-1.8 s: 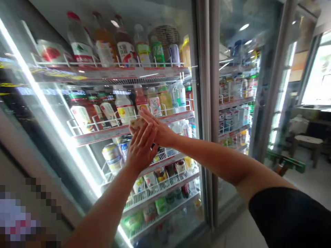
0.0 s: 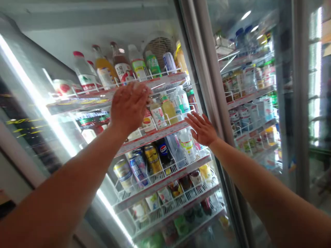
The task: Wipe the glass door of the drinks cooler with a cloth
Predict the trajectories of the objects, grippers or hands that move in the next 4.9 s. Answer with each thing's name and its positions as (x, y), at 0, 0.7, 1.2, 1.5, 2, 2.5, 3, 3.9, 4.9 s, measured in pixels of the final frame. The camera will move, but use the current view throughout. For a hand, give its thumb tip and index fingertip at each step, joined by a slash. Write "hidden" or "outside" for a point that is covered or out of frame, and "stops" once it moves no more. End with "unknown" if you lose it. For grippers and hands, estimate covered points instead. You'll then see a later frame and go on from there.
crumpled beige cloth: (137, 90) (135, 110) (144, 138) (89, 119) (113, 149) (109, 137) (102, 111) (104, 96) (144, 103)
left hand: (149, 105)/(151, 92) (149, 126)/(148, 109) (143, 152)/(153, 143) (112, 135)/(108, 117) (112, 161)/(125, 151) (116, 154)/(126, 140) (120, 128)/(118, 110) (127, 109)/(117, 91) (149, 119)/(153, 105)

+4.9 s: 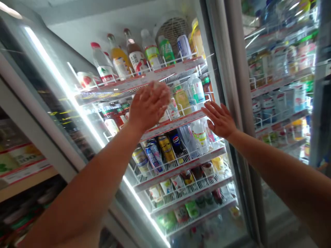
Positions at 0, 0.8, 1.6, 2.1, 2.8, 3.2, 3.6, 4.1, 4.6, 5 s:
crumpled beige cloth: (159, 92) (162, 109) (157, 101) (151, 83) (150, 72) (151, 82) (164, 95) (179, 114) (180, 80) (158, 79)
left hand: (164, 108)/(168, 94) (167, 129)/(172, 113) (142, 108)/(132, 90) (143, 109)/(132, 91) (135, 114)/(130, 97) (133, 119)/(121, 100) stops
right hand: (208, 119)/(203, 108) (189, 114)/(184, 95) (166, 104)/(153, 93) (157, 87)/(144, 73) (155, 81)/(145, 64) (159, 92)/(148, 76) (172, 102)/(162, 87) (186, 118)/(175, 108) (183, 90)/(180, 71) (164, 88)/(156, 69)

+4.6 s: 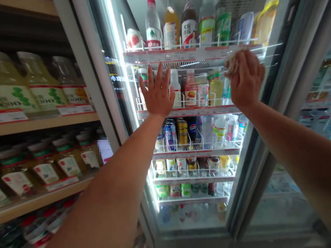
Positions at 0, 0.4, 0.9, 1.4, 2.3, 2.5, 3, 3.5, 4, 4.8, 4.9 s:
crumpled beige cloth: (235, 63) (216, 55) (220, 71) (199, 81) (188, 73) (189, 72) (188, 76) (186, 27) (168, 97) (181, 133) (180, 136)
left hand: (172, 89)/(170, 68) (173, 88)/(170, 67) (176, 91)/(171, 67) (174, 88)/(170, 68) (176, 89)/(171, 68) (172, 97)/(172, 78) (161, 119)/(161, 103) stops
right hand: (234, 75)/(239, 54) (218, 67)/(218, 42) (221, 82)/(222, 62) (206, 88)/(201, 70) (195, 81)/(186, 62) (197, 81)/(187, 62) (195, 85)/(185, 68) (195, 34)/(193, 11) (178, 102)/(161, 92) (190, 136)/(178, 128) (189, 140)/(175, 135)

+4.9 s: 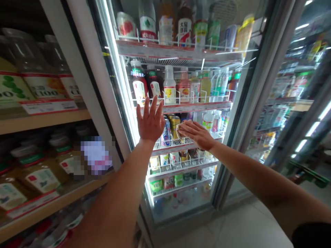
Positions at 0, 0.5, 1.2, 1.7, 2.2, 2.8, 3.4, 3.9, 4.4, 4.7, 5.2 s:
crumpled beige cloth: (182, 130) (188, 127) (195, 131) (201, 140) (211, 137) (231, 116) (211, 129) (186, 145) (171, 148) (169, 147) (175, 130)
right hand: (188, 133)/(179, 129) (193, 132)/(187, 127) (201, 133)/(196, 128) (206, 140)/(198, 138) (216, 138)/(208, 136) (232, 124)/(233, 115) (213, 135)/(212, 127) (190, 146)/(182, 140) (172, 154)/(165, 150) (171, 152)/(163, 148) (180, 134)/(171, 128)

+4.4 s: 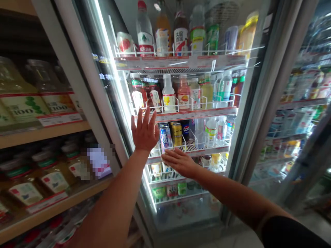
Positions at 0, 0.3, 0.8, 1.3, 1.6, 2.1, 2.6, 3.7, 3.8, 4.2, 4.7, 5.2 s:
crumpled beige cloth: (168, 158) (166, 156) (171, 140) (173, 126) (182, 135) (194, 128) (214, 118) (204, 105) (195, 108) (173, 113) (158, 115) (161, 123)
right hand: (169, 163)/(161, 160) (167, 162)/(159, 157) (177, 144)/(167, 137) (181, 133)/(171, 124) (186, 138)/(180, 130) (201, 132)/(195, 124) (217, 125)/(216, 115) (209, 110)/(208, 96) (199, 113)/(196, 101) (178, 117)/(166, 108) (166, 123)/(159, 106) (203, 117)/(197, 105)

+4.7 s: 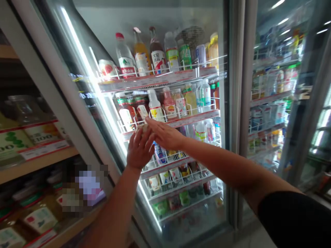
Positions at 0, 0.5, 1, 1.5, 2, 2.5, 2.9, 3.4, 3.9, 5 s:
crumpled beige cloth: (146, 130) (151, 136) (149, 149) (166, 155) (182, 155) (186, 150) (174, 139) (158, 128) (141, 136) (146, 115)
left hand: (154, 144)/(155, 135) (154, 144)/(155, 138) (153, 156)/(153, 148) (166, 159)/(170, 151) (181, 156)/(185, 151) (184, 150)/(190, 146) (172, 141)/(178, 136) (161, 134)/(164, 129) (144, 142)/(145, 134) (149, 119)/(151, 110)
right hand: (155, 136)/(146, 121) (190, 124)/(182, 115) (191, 124)/(186, 114) (191, 124)/(185, 114) (191, 124)/(186, 114) stops

